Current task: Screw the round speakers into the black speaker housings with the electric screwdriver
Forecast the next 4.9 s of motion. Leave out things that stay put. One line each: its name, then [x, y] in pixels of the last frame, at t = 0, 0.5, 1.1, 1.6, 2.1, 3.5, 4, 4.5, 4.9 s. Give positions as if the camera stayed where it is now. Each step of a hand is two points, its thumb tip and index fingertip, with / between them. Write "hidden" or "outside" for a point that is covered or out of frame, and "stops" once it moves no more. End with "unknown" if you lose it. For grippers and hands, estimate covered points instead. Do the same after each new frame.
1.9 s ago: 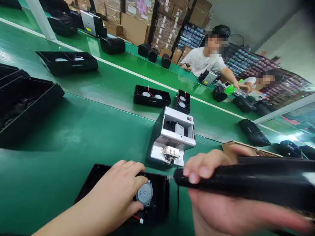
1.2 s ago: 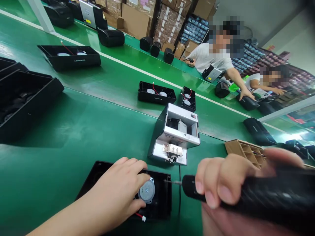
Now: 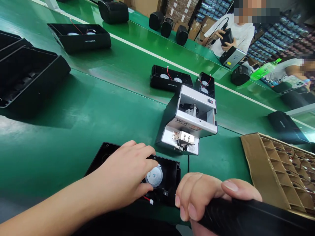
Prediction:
black electric screwdriver: [256, 221] [203, 231] hidden hidden hidden [188, 161] hidden hidden [309, 130]
left hand: [148, 185]/[154, 173] [151, 188]/[154, 173] [146, 186]/[153, 174] [150, 192]/[163, 170] [105, 194]/[112, 141] [114, 196]/[117, 141] [111, 191]/[115, 140] [113, 190]/[115, 140] [112, 188]/[115, 140]

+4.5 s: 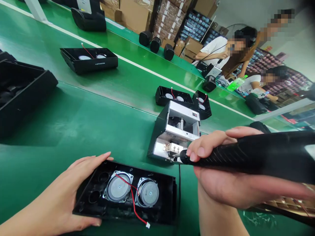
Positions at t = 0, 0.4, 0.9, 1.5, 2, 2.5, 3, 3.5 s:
black electric screwdriver: [258, 155] [254, 152] [247, 135] [198, 222] [180, 221] outside outside hidden
black speaker housing with two round speakers: [129, 195] [129, 196] [129, 193] [129, 197] [128, 196] [126, 199] stops
left hand: [104, 212]/[106, 156] [103, 210]/[106, 156] [105, 211]/[108, 155] [105, 223]/[111, 156] [107, 225]/[111, 156] [106, 231]/[112, 159] [105, 231]/[111, 159] [96, 198]/[106, 162]

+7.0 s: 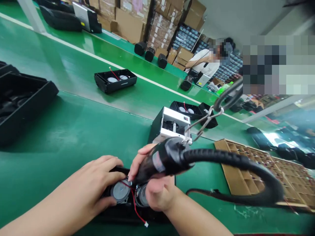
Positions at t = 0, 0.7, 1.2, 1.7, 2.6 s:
black electric screwdriver: [157, 162] [234, 137] [227, 137] [188, 222] [168, 207]
right hand: [158, 201]/[144, 156] [263, 154]/[206, 129] [242, 150]/[200, 122] [198, 206]/[190, 215] [160, 192]/[144, 211]

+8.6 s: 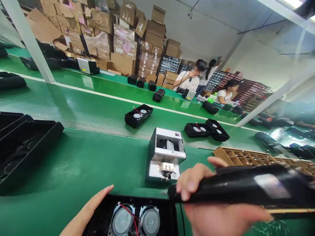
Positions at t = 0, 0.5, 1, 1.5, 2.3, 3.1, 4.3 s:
black electric screwdriver: [239, 186] [208, 146] [208, 149] [205, 148] [202, 153] [150, 179] [139, 185]
black speaker housing with two round speakers: hidden hidden hidden [145, 227] [145, 226] [141, 232] [139, 232]
right hand: [257, 212]/[203, 160] [219, 157]/[190, 144] [220, 157]/[190, 144] [219, 155]/[190, 141] [218, 170]/[187, 148] [165, 193]/[136, 169] [140, 213]/[125, 183]

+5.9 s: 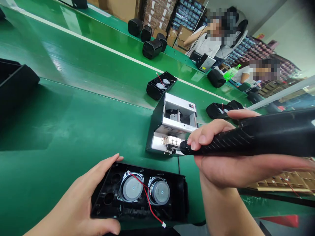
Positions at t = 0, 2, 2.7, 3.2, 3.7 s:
black electric screwdriver: [256, 136] outside hidden hidden outside
black speaker housing with two round speakers: [143, 195] [134, 200] [141, 188] [147, 191] [126, 199]
left hand: [117, 230]/[116, 158] [130, 233]/[126, 157] [126, 225]/[129, 158] [121, 214]/[120, 157] [95, 230]/[92, 161]

